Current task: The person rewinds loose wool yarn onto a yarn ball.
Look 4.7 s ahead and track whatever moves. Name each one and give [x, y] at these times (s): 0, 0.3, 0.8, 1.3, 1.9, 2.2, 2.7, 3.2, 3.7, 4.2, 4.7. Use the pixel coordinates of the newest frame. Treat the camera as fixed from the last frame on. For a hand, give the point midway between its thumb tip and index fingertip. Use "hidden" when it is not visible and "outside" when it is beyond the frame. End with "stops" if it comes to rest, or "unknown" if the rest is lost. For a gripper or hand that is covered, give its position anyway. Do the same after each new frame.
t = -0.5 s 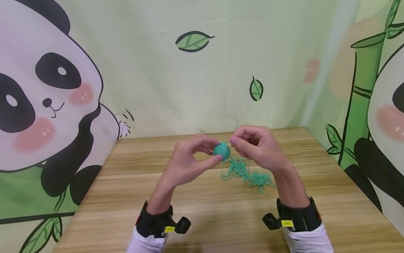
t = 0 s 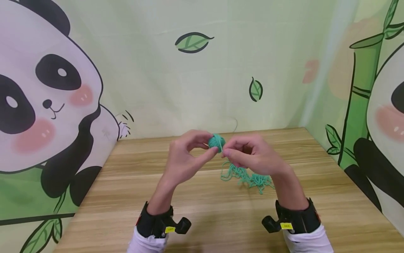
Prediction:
teal yarn ball: [217, 143] [213, 138] [216, 143] [225, 159] [224, 159] [221, 152] [215, 141] [213, 137] [217, 145] [222, 154] [226, 162]
left hand: [213, 143] [209, 139] [210, 143] [218, 157] [219, 157] [217, 152] [211, 141] [207, 138] [211, 144] [216, 154] [220, 160]
right hand: [222, 153] [217, 158] [218, 155] [223, 145] [226, 143] [226, 146] [219, 154] [217, 158] [220, 156] [223, 146] [225, 145]

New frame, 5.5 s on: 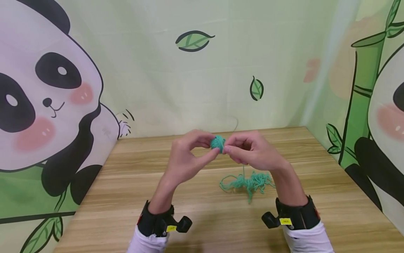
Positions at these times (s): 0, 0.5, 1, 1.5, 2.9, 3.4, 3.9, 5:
teal yarn ball: [218, 144] [214, 137] [214, 137] [220, 147] [223, 143] [220, 141] stops
left hand: [214, 144] [209, 137] [207, 137] [213, 146] [215, 143] stops
right hand: [222, 151] [219, 154] [216, 160] [224, 153] [225, 138] [221, 136] [225, 136] [220, 145]

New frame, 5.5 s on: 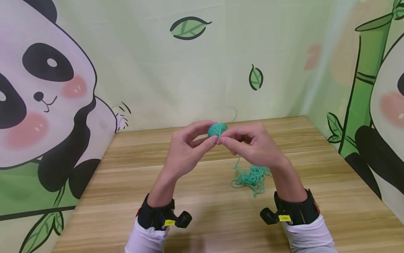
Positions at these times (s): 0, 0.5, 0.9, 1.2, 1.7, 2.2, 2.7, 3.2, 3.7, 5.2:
teal yarn ball: [218, 132] [214, 129] [220, 139] [224, 146] [223, 146] [218, 136] [213, 131] [220, 142] [224, 148] [215, 135]
left hand: [214, 132] [209, 129] [213, 138] [217, 145] [218, 145] [213, 136] [208, 131] [213, 142] [216, 148] [211, 136]
right hand: [218, 143] [215, 149] [220, 141] [223, 138] [226, 135] [223, 144] [216, 150] [218, 147] [222, 136] [222, 138]

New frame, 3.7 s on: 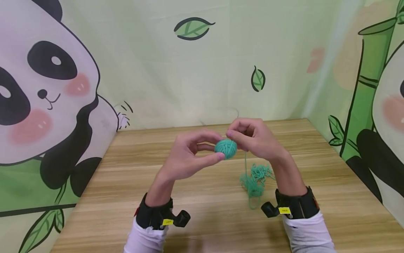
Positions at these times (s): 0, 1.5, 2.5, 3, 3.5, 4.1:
teal yarn ball: [226, 149] [217, 135] [213, 128] [218, 138] [225, 149] [225, 150]
loose teal yarn tangle: [256, 183] [251, 179] [248, 180] [249, 176] [248, 176] [244, 183]
left hand: [218, 148] [213, 137] [206, 128] [212, 137] [218, 149] [219, 150]
right hand: [224, 137] [225, 139] [214, 154] [222, 145] [223, 137] [228, 134]

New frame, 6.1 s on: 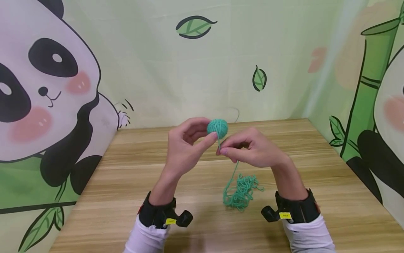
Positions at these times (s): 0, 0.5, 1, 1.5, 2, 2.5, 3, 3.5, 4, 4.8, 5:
teal yarn ball: [217, 129] [222, 136] [226, 145] [225, 149] [226, 150] [222, 144] [220, 139] [218, 131] [219, 131] [226, 149] [227, 150]
left hand: [211, 130] [214, 134] [218, 144] [218, 148] [221, 150] [219, 144] [217, 139] [213, 133] [211, 131] [218, 145] [219, 148]
right hand: [219, 152] [223, 146] [222, 141] [224, 137] [229, 133] [232, 132] [228, 139] [222, 147] [220, 150] [221, 143] [222, 141]

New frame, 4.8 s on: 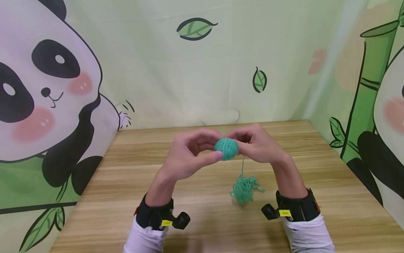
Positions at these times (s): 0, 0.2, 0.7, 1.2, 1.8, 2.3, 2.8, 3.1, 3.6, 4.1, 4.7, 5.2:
teal yarn ball: [226, 149] [228, 151] [225, 147] [226, 150] [224, 148] [219, 136] [216, 129] [217, 131] [219, 138] [226, 147] stops
loose teal yarn tangle: [245, 189] [245, 189] [241, 195] [241, 197] [242, 196] [242, 195] [242, 195] [242, 195] [242, 195] [243, 195] stops
left hand: [218, 146] [220, 149] [217, 146] [221, 150] [220, 148] [216, 136] [210, 129] [211, 131] [212, 136] [218, 146] stops
right hand: [222, 144] [222, 142] [226, 137] [228, 135] [228, 136] [223, 144] [220, 149] [220, 150] [224, 146] [223, 142] [226, 138] [228, 138]

